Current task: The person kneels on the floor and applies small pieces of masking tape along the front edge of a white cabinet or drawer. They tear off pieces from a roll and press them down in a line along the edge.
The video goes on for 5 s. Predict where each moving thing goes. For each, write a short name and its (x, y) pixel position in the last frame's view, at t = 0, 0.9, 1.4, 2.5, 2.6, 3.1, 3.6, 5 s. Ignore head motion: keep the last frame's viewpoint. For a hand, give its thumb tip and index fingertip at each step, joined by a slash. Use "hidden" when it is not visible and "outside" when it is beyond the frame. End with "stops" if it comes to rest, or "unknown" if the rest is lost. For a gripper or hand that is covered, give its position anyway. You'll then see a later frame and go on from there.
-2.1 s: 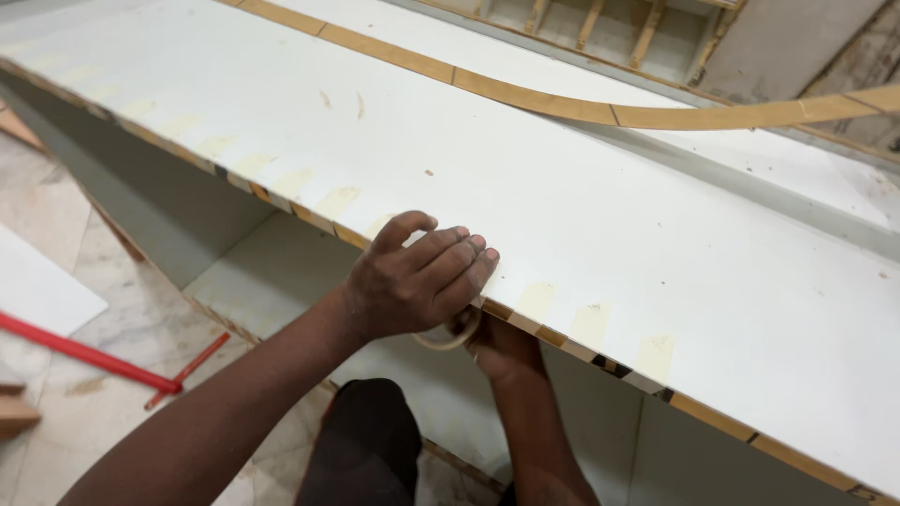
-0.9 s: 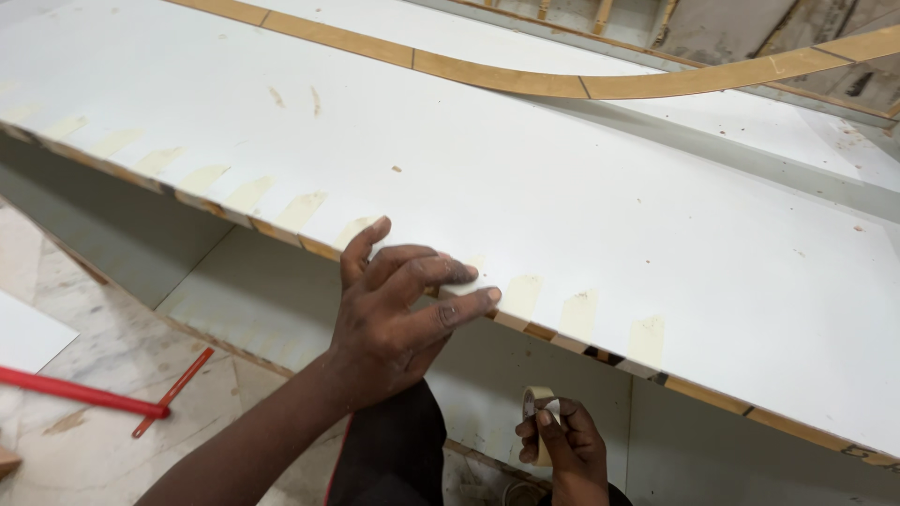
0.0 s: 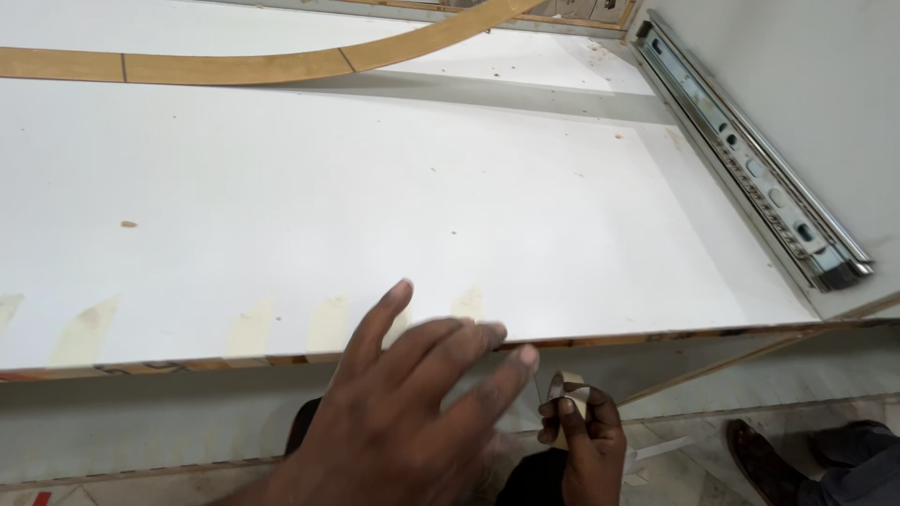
roll of masking tape: (565, 405) (551, 430) (530, 425) (358, 445) (342, 444) (266, 422) (275, 410) hidden
left hand: (498, 437)/(516, 363) (536, 398)/(540, 344) (525, 372)/(536, 343) (141, 383)/(44, 328) (141, 386)/(31, 315) (248, 454)/(221, 392) (215, 351)/(186, 327) (230, 296)/(244, 254)
right hand: (564, 398)/(563, 390) (551, 421)/(546, 413) (526, 414)/(522, 406) (357, 466)/(347, 414) (341, 466)/(333, 409) (280, 457)/(305, 381) (278, 401)/(310, 353) (317, 322)/(334, 302)

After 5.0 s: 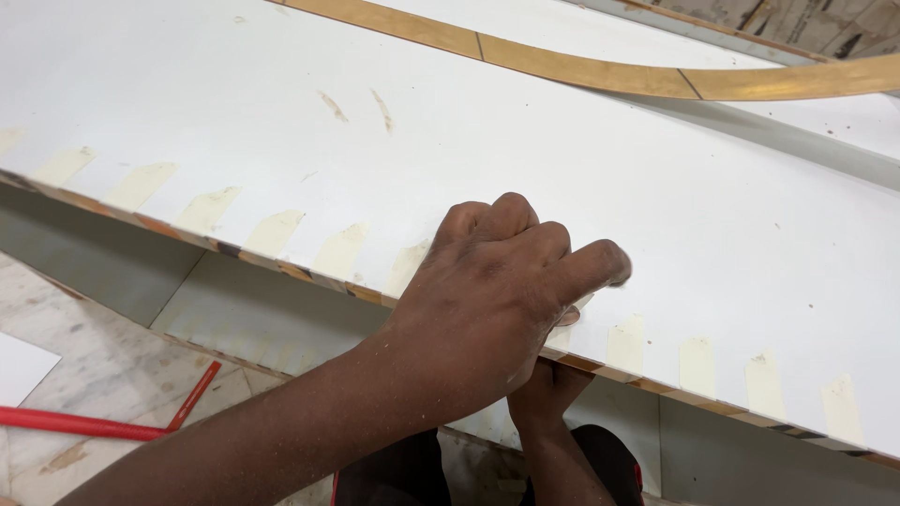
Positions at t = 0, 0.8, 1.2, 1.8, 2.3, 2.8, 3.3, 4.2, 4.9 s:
roll of masking tape: hidden hidden hidden (513, 383) outside outside outside outside outside
left hand: (569, 306)/(606, 271) (547, 320)/(561, 297) (570, 319)/(566, 294) (561, 293)/(553, 300) outside outside outside outside outside
right hand: (530, 331)/(553, 316) (531, 305)/(551, 285) (542, 307)/(575, 284) (528, 371)/(526, 340) outside outside outside outside outside

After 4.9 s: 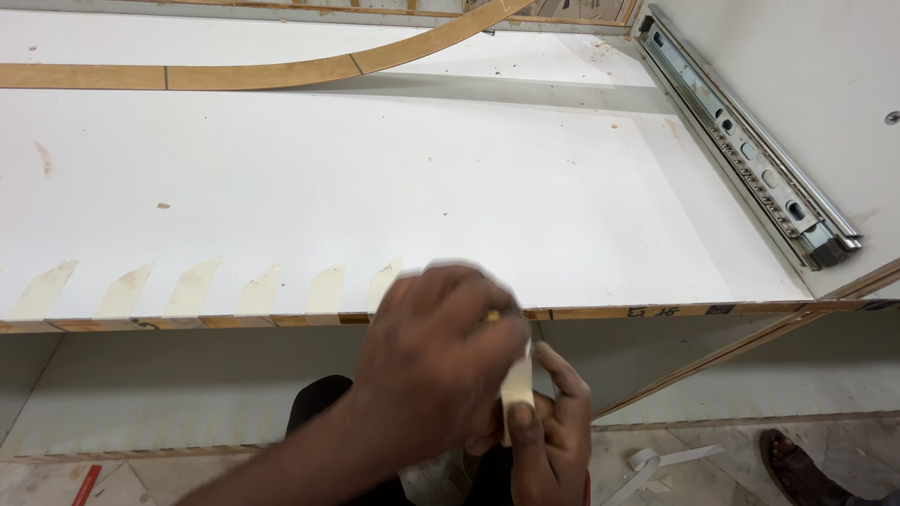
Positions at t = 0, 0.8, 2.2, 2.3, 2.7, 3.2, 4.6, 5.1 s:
roll of masking tape: (516, 396) (499, 380) hidden hidden hidden (491, 370) (547, 382) (540, 381)
left hand: (515, 357)/(509, 345) (537, 278)/(523, 273) (508, 310)/(517, 273) (507, 303)/(517, 271) (513, 288)/(516, 263) (516, 309)/(524, 273) (581, 281)/(564, 225) (578, 321)/(554, 280)
right hand: (527, 400)/(546, 358) (524, 361)/(512, 348) (502, 331)/(493, 313) (504, 324)/(493, 310) (503, 295)/(508, 277) (492, 345)/(490, 314) (575, 377)/(559, 338) (556, 356)/(531, 355)

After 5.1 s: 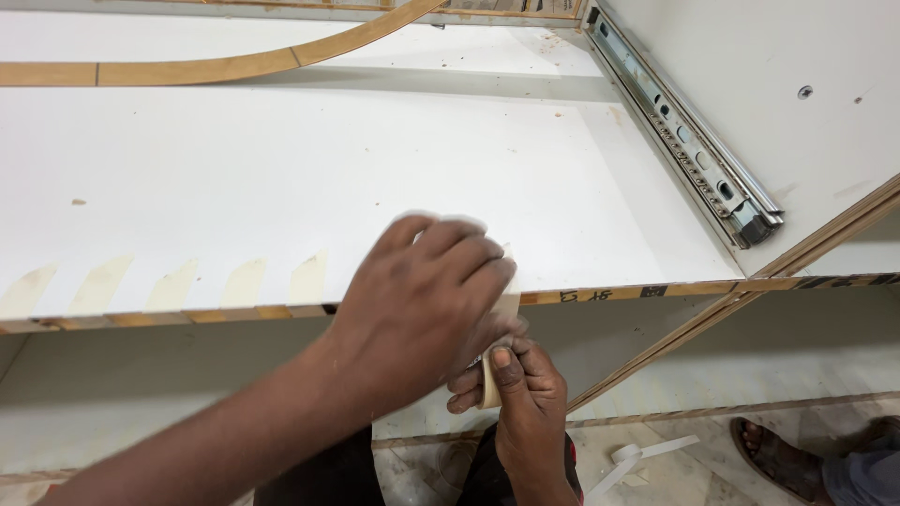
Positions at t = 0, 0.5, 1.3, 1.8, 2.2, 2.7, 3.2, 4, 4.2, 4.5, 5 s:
roll of masking tape: (489, 377) (491, 368) (490, 358) hidden hidden hidden hidden hidden (506, 355) (558, 376) (586, 406)
left hand: (514, 313)/(492, 274) (511, 303)/(506, 279) (496, 318)/(509, 275) (479, 301)/(514, 278) (504, 284)/(507, 259) (511, 273)/(506, 265) (509, 277)/(501, 272) (518, 303)/(511, 280) (516, 311)/(507, 280) (583, 417)/(566, 355) (586, 356)/(572, 349)
right hand: (504, 351)/(482, 351) (503, 340)/(484, 341) (497, 340)/(482, 351) (494, 318)/(500, 300) (497, 288)/(501, 273) (513, 284)/(501, 264) (497, 292)/(505, 279) (496, 285)/(484, 284) (516, 312)/(507, 302) (559, 402)/(561, 363) (588, 409)/(626, 350)

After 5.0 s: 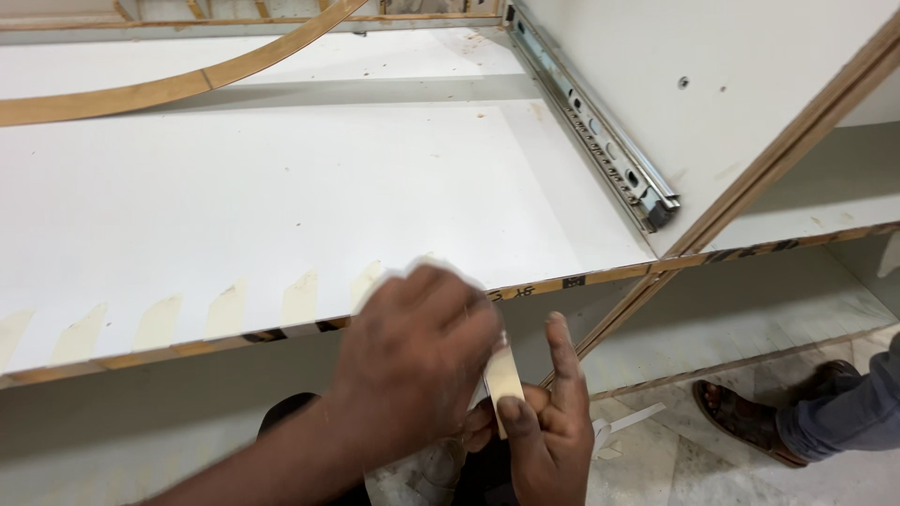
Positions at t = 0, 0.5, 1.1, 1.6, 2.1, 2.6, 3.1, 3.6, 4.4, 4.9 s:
roll of masking tape: (503, 391) (475, 362) (474, 348) hidden hidden hidden hidden (559, 351) (669, 360) (743, 289)
left hand: (495, 343)/(481, 337) (504, 270)/(478, 264) (497, 272)/(481, 254) (486, 259)/(475, 258) (491, 239)/(475, 177) (484, 286)/(488, 257) (489, 283)/(479, 270) (479, 284)/(490, 256) (495, 304)/(482, 269) (546, 281)/(542, 266)
right hand: (509, 393)/(550, 333) (491, 333)/(483, 336) (488, 314)/(477, 314) (485, 304)/(479, 297) (484, 282)/(477, 278) (493, 292)/(481, 290) (430, 283)/(441, 253) (552, 357)/(569, 332) (615, 355)/(680, 347) (665, 289)/(745, 275)

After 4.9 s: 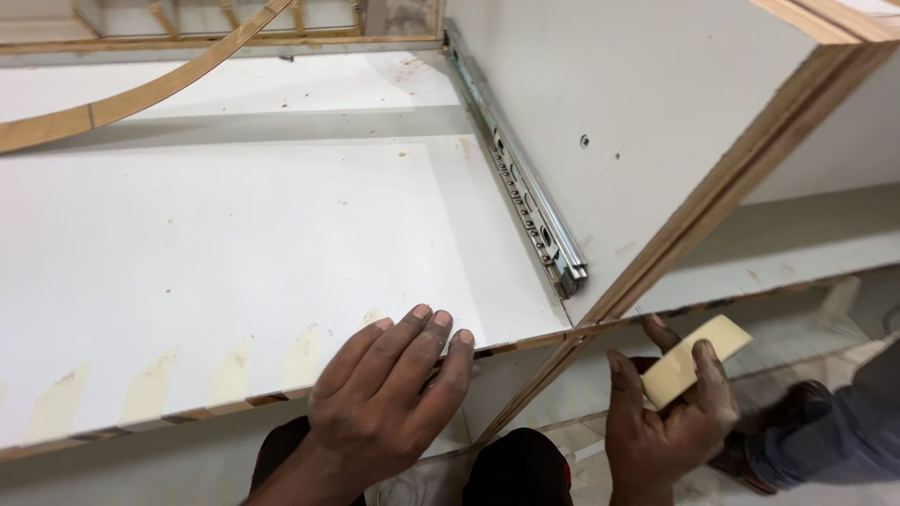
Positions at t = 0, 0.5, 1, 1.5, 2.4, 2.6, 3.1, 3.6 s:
roll of masking tape: (693, 361) (715, 344) (708, 339) (567, 426) (524, 395) (524, 406) (457, 469) (445, 421)
left hand: (466, 357)/(464, 337) (494, 351)/(479, 334) (490, 351)/(474, 338) (467, 399)/(443, 348) (424, 367)/(417, 333) (437, 414)/(420, 376) (450, 470)/(437, 461) (454, 389)/(443, 368)
right hand: (613, 351)/(694, 347) (636, 335)/(678, 332) (635, 337)/(712, 325) (569, 445)/(582, 404) (468, 406)/(500, 380) (484, 436)/(515, 391) (462, 485)/(496, 406) (454, 404)/(436, 396)

